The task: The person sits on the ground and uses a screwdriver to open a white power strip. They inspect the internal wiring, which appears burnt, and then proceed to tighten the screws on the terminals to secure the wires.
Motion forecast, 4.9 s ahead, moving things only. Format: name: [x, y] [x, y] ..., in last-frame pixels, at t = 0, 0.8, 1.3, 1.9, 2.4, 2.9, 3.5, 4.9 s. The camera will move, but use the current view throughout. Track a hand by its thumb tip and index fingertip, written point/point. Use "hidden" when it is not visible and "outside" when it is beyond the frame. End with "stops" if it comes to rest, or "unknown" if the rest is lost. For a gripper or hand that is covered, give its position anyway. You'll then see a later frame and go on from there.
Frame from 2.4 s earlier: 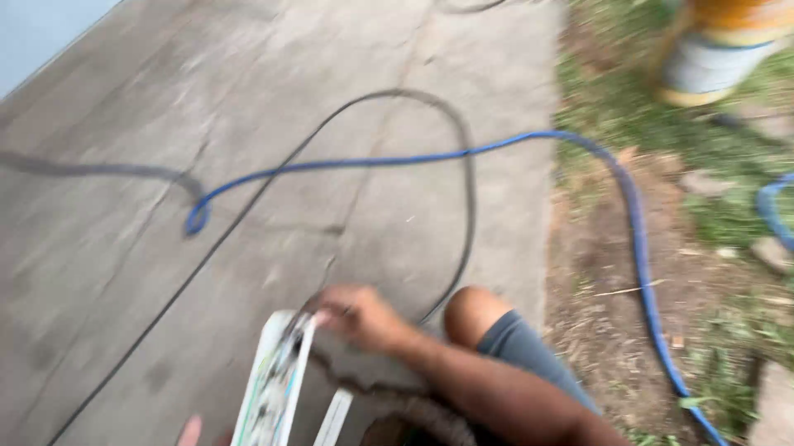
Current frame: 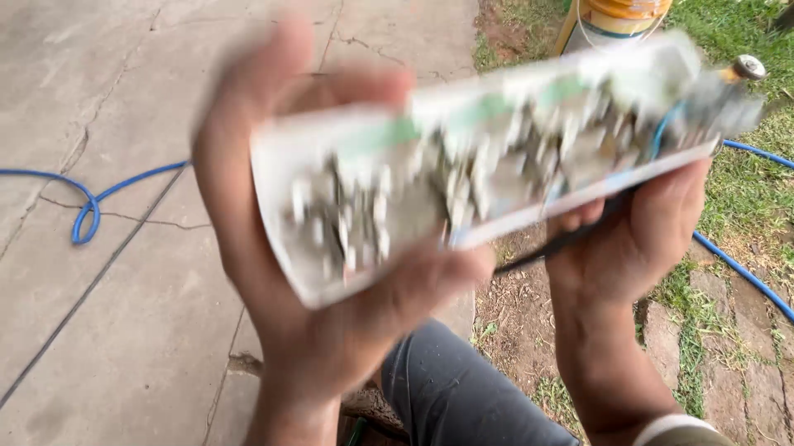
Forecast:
opened white power strip with cord: [484, 161] [515, 308] [540, 308] [494, 302] [433, 262] [435, 270] [342, 266] [212, 382]
right hand: [683, 170]/[634, 168] [622, 284]/[586, 252] [628, 273]/[612, 245] [611, 268]/[595, 265] [553, 240]/[552, 229] [565, 253]/[555, 233] [446, 218]/[437, 200] [241, 286]/[214, 263]

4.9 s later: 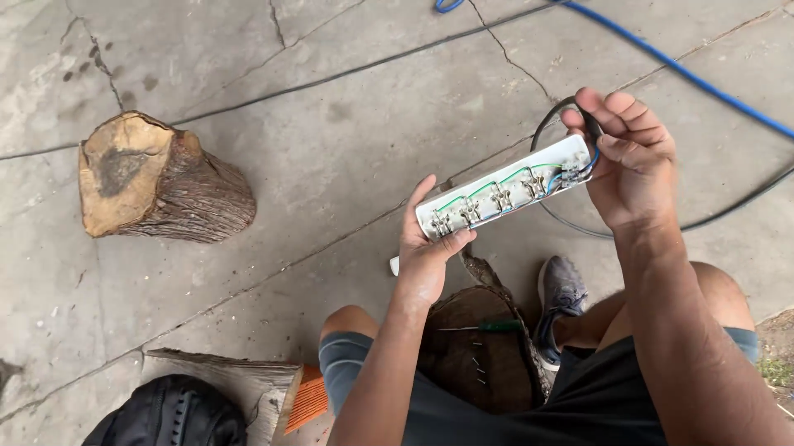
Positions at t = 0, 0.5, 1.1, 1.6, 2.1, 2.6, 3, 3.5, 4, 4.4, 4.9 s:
opened white power strip with cord: [504, 188] [496, 196] [472, 193] [456, 184] [425, 177] [431, 200] [429, 242] [425, 206] [430, 242] [429, 251] [420, 256]
left hand: [470, 234]/[433, 181] [461, 243]/[416, 188] [437, 246]/[392, 189] [425, 229]/[384, 179] [403, 209]/[378, 181] [449, 222]/[422, 168] [443, 212]/[442, 197] [440, 212]/[437, 188] [444, 221]/[436, 175] [435, 218]/[428, 177] [424, 221]/[422, 181]
right hand: [600, 142]/[610, 102] [590, 147]/[597, 106] [555, 136]/[554, 100] [534, 135]/[529, 99] [492, 133]/[488, 99] [448, 164]/[440, 133] [433, 176]/[419, 152] [433, 215]/[441, 174] [462, 180]/[462, 179] [451, 182]/[450, 180] [443, 184]/[448, 184]

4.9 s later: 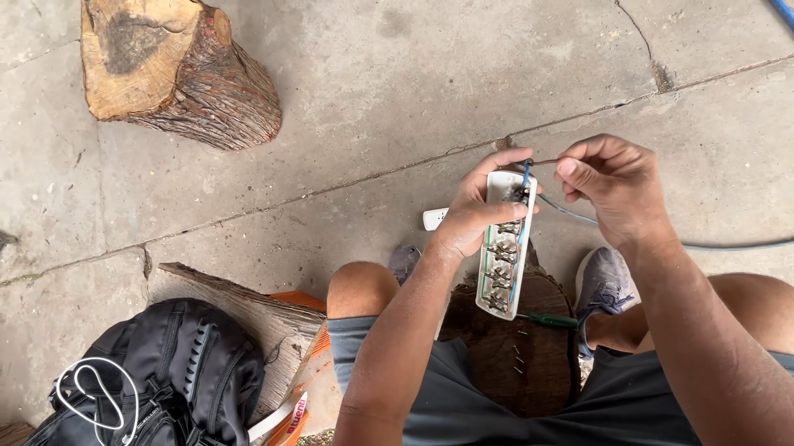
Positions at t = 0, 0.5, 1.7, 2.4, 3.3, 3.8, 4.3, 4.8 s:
opened white power strip with cord: [506, 245] [508, 236] [511, 234] [504, 238] [526, 253] [377, 263] [502, 236] [513, 197]
left hand: [528, 209]/[532, 154] [529, 216]/[545, 160] [529, 224]/[543, 172] [495, 163]/[534, 151] [516, 163]/[547, 165] unknown
right hand: [559, 165]/[563, 166] [578, 166]/[573, 161] [581, 168]/[569, 182] [570, 164]/[561, 166] [561, 165]/[556, 157] [390, 218]/[386, 218] [523, 173]/[526, 158] [510, 206]/[518, 179]

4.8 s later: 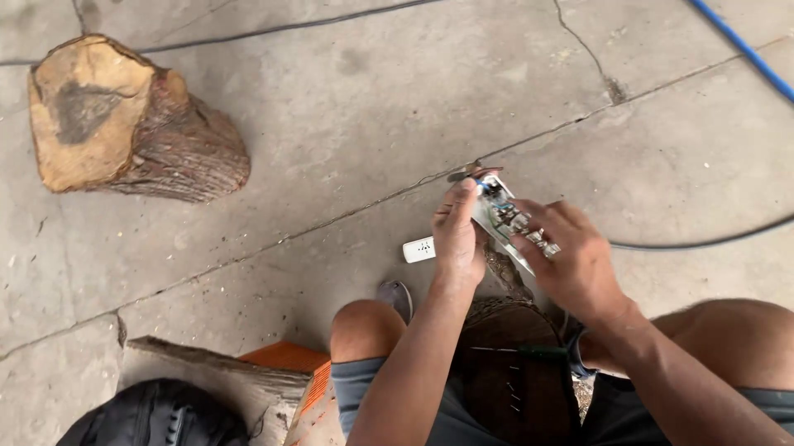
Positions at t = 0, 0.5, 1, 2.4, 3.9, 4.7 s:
opened white power strip with cord: [512, 225] [517, 216] [516, 215] [491, 223] [520, 218] [494, 253]
left hand: [473, 182]/[478, 182] [470, 178]/[474, 175] [463, 182]/[470, 174] [465, 186]/[469, 194] [489, 183]/[497, 167] [458, 175]/[479, 175]
right hand: [512, 236]/[516, 208] [502, 266]/[500, 199] [502, 267]/[495, 197] [492, 256]/[495, 195] [516, 223]/[519, 191] [512, 217]/[507, 209]

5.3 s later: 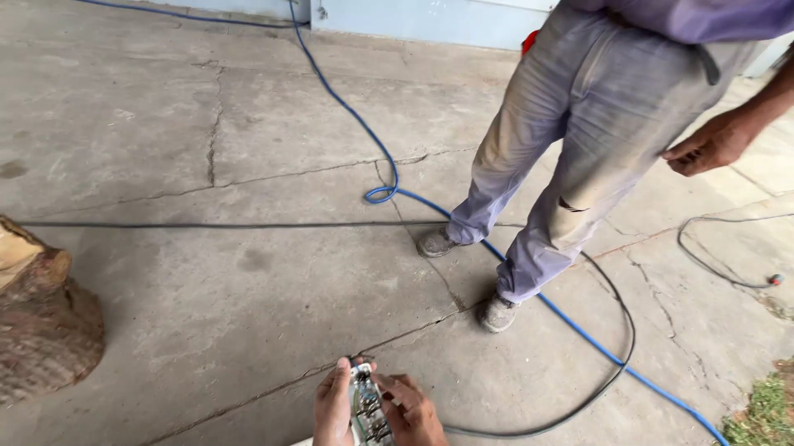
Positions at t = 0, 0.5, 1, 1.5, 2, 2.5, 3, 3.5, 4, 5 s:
opened white power strip with cord: [370, 406] [382, 425] [389, 420] [392, 429] [389, 429] [378, 445] [387, 412] [379, 420] [379, 431] outside
left hand: [344, 360]/[365, 364] [365, 350]/[380, 355] [370, 347]/[382, 355] [363, 358]/[372, 367] [358, 361]/[366, 370] [378, 362]/[381, 365] [389, 370]/[389, 380] [384, 378]/[374, 392] [385, 381]/[376, 395] [408, 387]/[403, 404]
right hand: [384, 399]/[372, 377] [383, 400]/[389, 381] [386, 388]/[387, 379] [380, 390]/[382, 378] [400, 375]/[405, 369] [396, 373]/[394, 362] [405, 375]/[399, 374] [398, 392]/[401, 395] [400, 406]/[401, 398] [417, 405]/[421, 406]

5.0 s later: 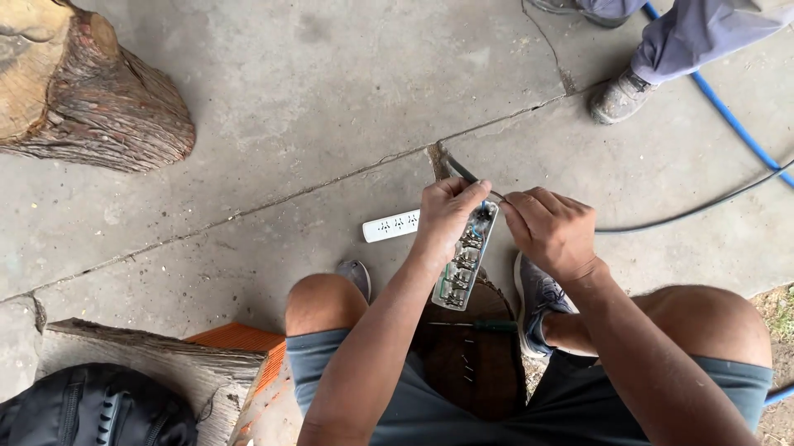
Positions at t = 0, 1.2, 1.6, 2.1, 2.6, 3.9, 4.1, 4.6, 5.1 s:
opened white power strip with cord: [465, 255] [459, 238] [461, 232] [473, 188] [480, 217] [488, 228] [487, 229] [487, 220] [476, 209]
green-handled screwdriver: [483, 326] [483, 326] [483, 326] [483, 326] [483, 326] [483, 326] [483, 326] [483, 326] [533, 296]
left hand: [492, 179]/[484, 196] [481, 170]/[470, 188] [468, 153]/[465, 172] [492, 189]/[480, 163] [489, 191]/[482, 155] [467, 186]/[468, 157] [469, 188]/[474, 163] [466, 177]/[462, 167] [459, 175]/[457, 148]
right hand: [503, 200]/[507, 201] [499, 177]/[502, 202] [503, 185]/[507, 185] [488, 196]/[497, 181] [492, 187]/[496, 169] [480, 181]/[486, 167] [480, 182]/[487, 170] [502, 286]/[504, 273] [530, 322]/[535, 311]

